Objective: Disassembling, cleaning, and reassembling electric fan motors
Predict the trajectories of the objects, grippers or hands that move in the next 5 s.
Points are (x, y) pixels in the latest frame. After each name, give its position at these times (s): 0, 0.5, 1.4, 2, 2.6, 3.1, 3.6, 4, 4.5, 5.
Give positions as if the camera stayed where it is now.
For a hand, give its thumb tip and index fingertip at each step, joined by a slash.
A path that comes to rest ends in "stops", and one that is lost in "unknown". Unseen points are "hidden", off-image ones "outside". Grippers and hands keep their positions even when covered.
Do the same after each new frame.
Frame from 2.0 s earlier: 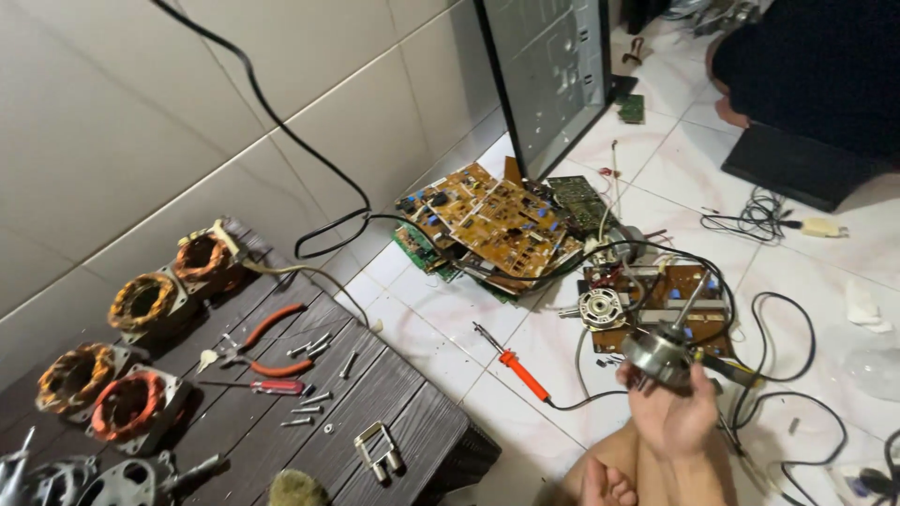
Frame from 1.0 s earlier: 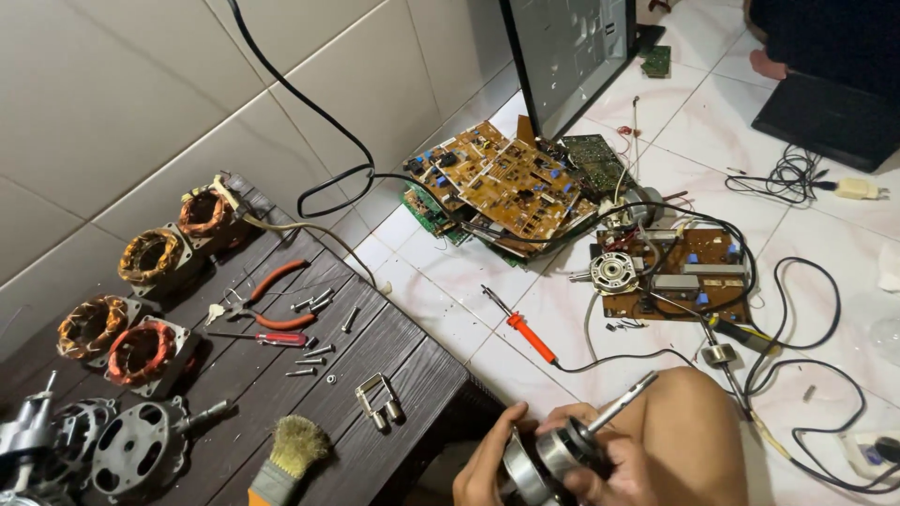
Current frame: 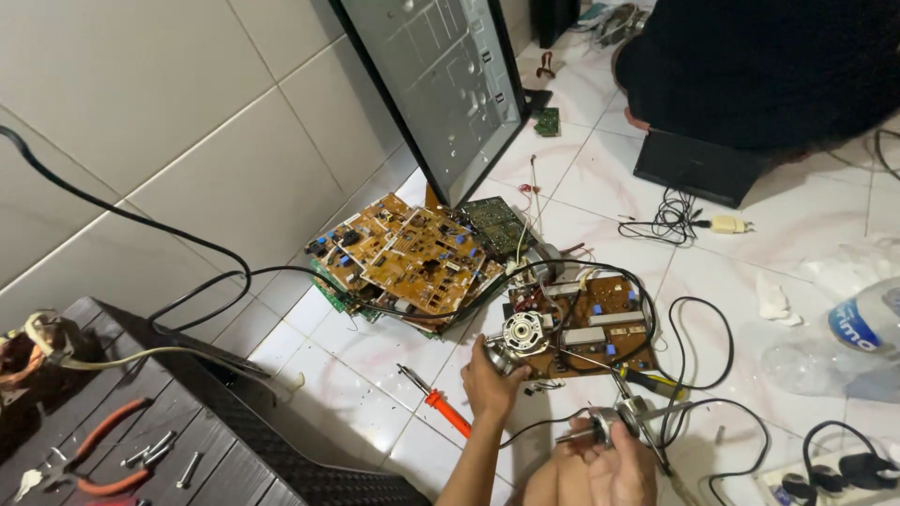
metal rotor with long shaft: (607, 427) (564, 414) (577, 439) (575, 434) (571, 438) (577, 426) (351, 462) outside outside outside
tarnished round motor end cover: (499, 357) (510, 384) (510, 384) (510, 384) (510, 388) (498, 367) hidden hidden hidden hidden
left hand: (533, 369)/(480, 336) (582, 409)/(563, 383) (520, 316)/(498, 317) (499, 348)/(478, 330) (518, 411)/(478, 374) (516, 486)/(490, 437) outside outside outside outside
right hand: (616, 426)/(592, 418) (561, 426)/(565, 409) (567, 444)/(579, 425) (568, 436)/(578, 419) (565, 441)/(575, 419) (571, 424)/(571, 399) (441, 404)/(432, 336) outside outside outside

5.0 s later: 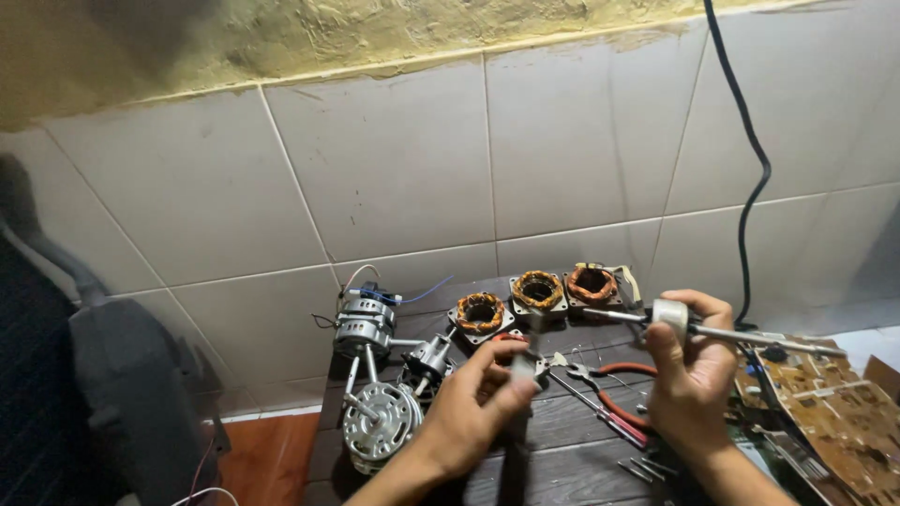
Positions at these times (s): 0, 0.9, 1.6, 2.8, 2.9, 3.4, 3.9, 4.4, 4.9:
metal rotor with long shaft: (668, 322) (647, 327) (648, 331) (653, 331) (650, 333) (648, 332) (651, 330) (650, 334) (644, 336)
grey slotted end cover with side peg: (520, 377) (521, 445) stops
shiny silver assembled fan motor: (381, 423) (366, 428) (383, 423) (355, 403) (356, 402) (370, 397) (370, 391) stops
silver fan motor with loose wires: (366, 322) (366, 322) (366, 322) (373, 318) (375, 316) (389, 311) stops
motor end cover with gearbox: (429, 365) (429, 365) (429, 365) (429, 365) (429, 365) (429, 365) (429, 365) (451, 368) (529, 326)
left hand: (531, 386)/(531, 351) (483, 386)/(442, 342) (419, 445)/(331, 363) (372, 451)/(354, 360) (373, 450)/(359, 357) (375, 441)/(364, 333) (386, 429)/(291, 337) (469, 381)/(435, 335) (501, 296)/(518, 279)
right hand: (656, 326)/(670, 302) (632, 333)/(651, 310) (631, 335)/(652, 311) (635, 333)/(653, 313) (633, 334)/(652, 314) (631, 334)/(648, 313) (633, 333)/(651, 313) (633, 340)/(648, 317) (630, 342)/(644, 315)

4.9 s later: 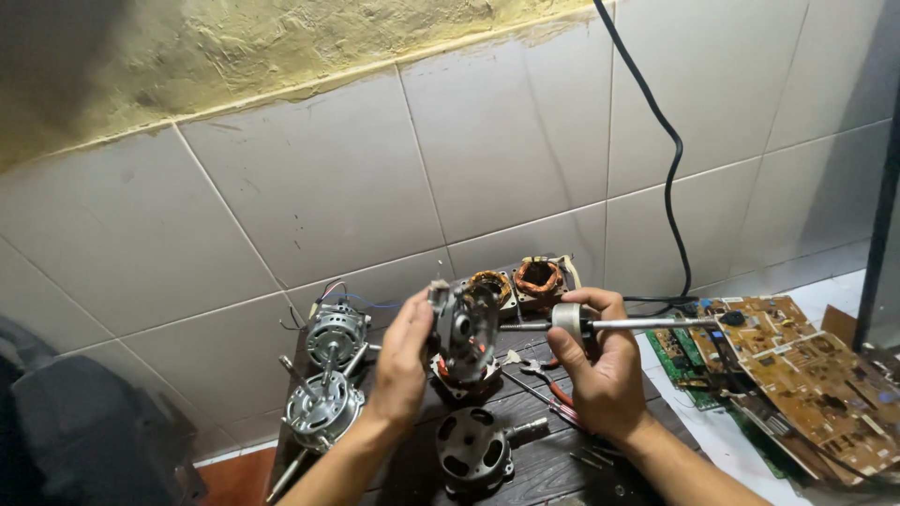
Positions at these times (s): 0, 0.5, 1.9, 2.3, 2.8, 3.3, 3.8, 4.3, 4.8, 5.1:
metal rotor with long shaft: (568, 325) (528, 363) (493, 365) (488, 366) (488, 364) (463, 340) (453, 339) (453, 340) (453, 341) (445, 342)
motor end cover with gearbox: (461, 329) (466, 357) (451, 364) (452, 366) (456, 364) (436, 348) (422, 341) stops
left hand: (426, 304)/(447, 284) (421, 336)/(454, 309) (457, 398)/(453, 313) (456, 387)/(460, 330) (458, 379)/(461, 331) (441, 358)/(433, 319) (424, 350)/(420, 304) (424, 351)/(420, 302) (428, 354)/(420, 304) (420, 358)/(429, 307)
right hand: (553, 333)/(569, 304) (514, 387)/(532, 335) (502, 378)/(502, 351) (497, 391)/(491, 342) (500, 385)/(492, 340) (518, 351)/(531, 304) (533, 341)/(537, 333) (531, 344)/(530, 336) (531, 342)/(531, 345) (520, 336)/(522, 337)

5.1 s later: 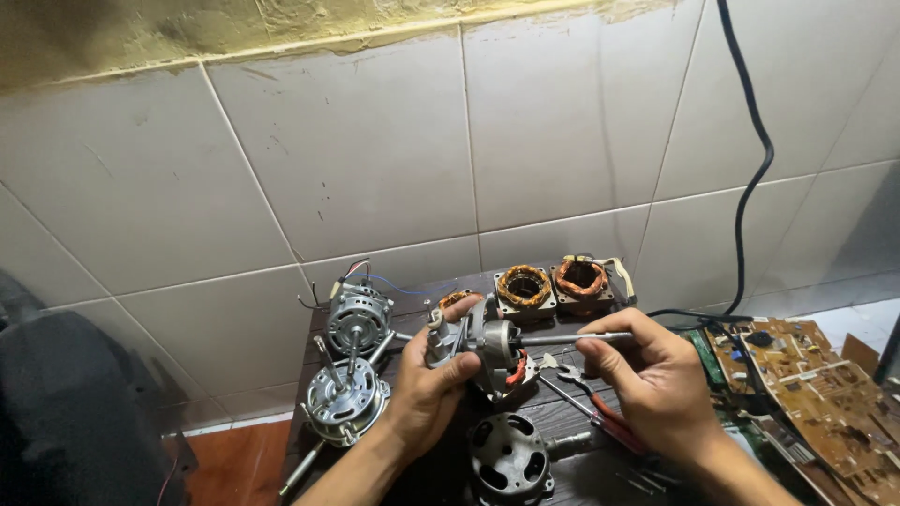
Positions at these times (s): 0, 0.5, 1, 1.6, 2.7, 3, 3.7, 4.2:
metal rotor with long shaft: (496, 343) (445, 302) (452, 309) (504, 341) (525, 349) (525, 347) (530, 336) (516, 336)
motor end cover with gearbox: (467, 342) (417, 312) (423, 318) (470, 343) (476, 346) (476, 345) (483, 344) (473, 340)
stator with red-orange windings: (510, 374) (487, 361) (585, 290) (540, 330) (518, 343) (519, 341) (528, 339) (514, 336)
left hand: (474, 360)/(475, 301) (416, 313)/(408, 289) (425, 314)/(415, 292) (487, 355)/(467, 315) (499, 367)/(479, 327) (503, 368)/(477, 328) (508, 364)/(486, 320) (490, 343)/(480, 327)
right hand: (583, 345)/(582, 346) (459, 404)/(497, 330) (592, 306)/(603, 247) (547, 369)/(554, 284) (520, 394)/(517, 299) (519, 393)/(519, 298) (539, 349)/(527, 302) (520, 348)/(503, 314)

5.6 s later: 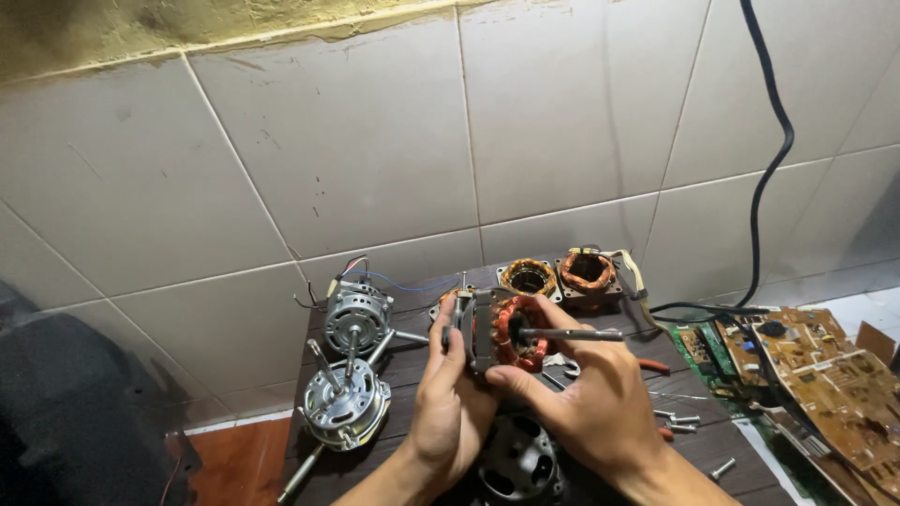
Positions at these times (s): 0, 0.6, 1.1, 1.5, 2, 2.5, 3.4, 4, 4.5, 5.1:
metal rotor with long shaft: (517, 333) (500, 354) (502, 366) (502, 360) (513, 370) (521, 377) (514, 388) (495, 381) (500, 384) (499, 387)
motor end cover with gearbox: (463, 330) (472, 324) (474, 326) (471, 328) (481, 337) (494, 336) stops
stator with red-orange windings: (513, 333) (499, 353) (501, 361) (502, 360) (513, 368) (519, 376) (514, 387) (495, 379) (502, 383) (501, 385)
left hand: (450, 331)/(453, 297) (466, 361)/(480, 306) (459, 364)/(480, 284) (466, 358)/(487, 307) (460, 367)/(496, 308) (464, 345)/(497, 304) (472, 363)/(504, 295) (452, 347)/(491, 312) (461, 349)/(497, 317) (458, 352)/(495, 319)
right hand: (494, 374)/(522, 298) (525, 357)/(530, 290) (526, 370)/(515, 330) (516, 422)/(530, 287) (504, 409)/(522, 317) (514, 409)/(520, 325) (508, 426)/(511, 343) (499, 420)/(530, 323) (509, 423)/(532, 326) (511, 431)/(533, 327)

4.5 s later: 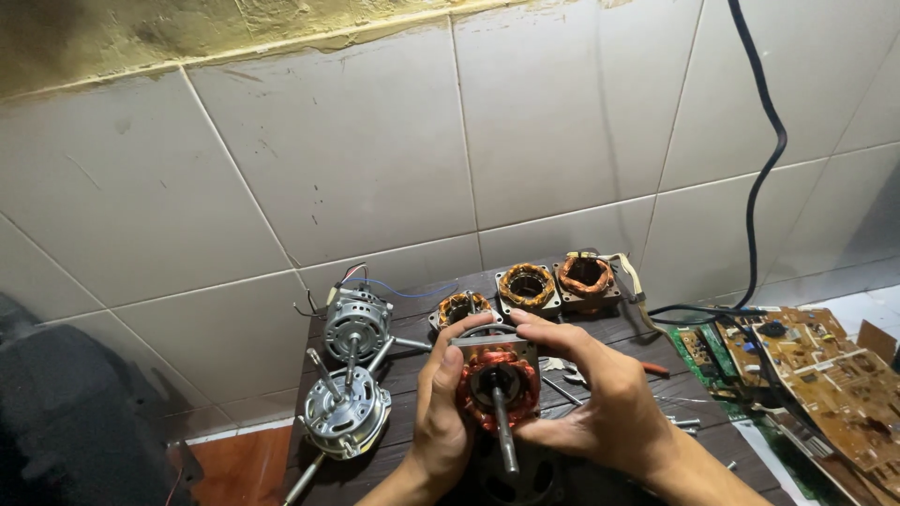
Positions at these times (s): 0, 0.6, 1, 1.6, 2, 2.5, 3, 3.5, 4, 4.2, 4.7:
metal rotor with long shaft: (495, 385) (494, 387) (492, 383) (486, 376) (486, 379) (488, 375) (494, 372) (509, 375) stops
stator with red-orange windings: (496, 384) (495, 386) (492, 382) (485, 375) (484, 378) (486, 374) (494, 370) (506, 372) (509, 372) (511, 376) (515, 376)
left hand: (455, 350)/(491, 318) (451, 354)/(489, 321) (447, 353)/(482, 320) (437, 347)/(472, 317) (438, 353)/(473, 317) (440, 342)/(477, 313) (454, 345)/(480, 311) (467, 355)/(478, 307) (470, 352)/(483, 305) (471, 353)/(488, 307) (444, 349)/(472, 307)
right hand: (505, 424)/(525, 327) (506, 431)/(525, 327) (509, 425)/(521, 324) (510, 381)/(486, 339) (512, 384)/(492, 341) (515, 379)/(500, 338) (522, 376)/(501, 338) (534, 369)/(509, 333) (506, 426)/(511, 310) (510, 415)/(508, 331) (515, 413)/(517, 328)

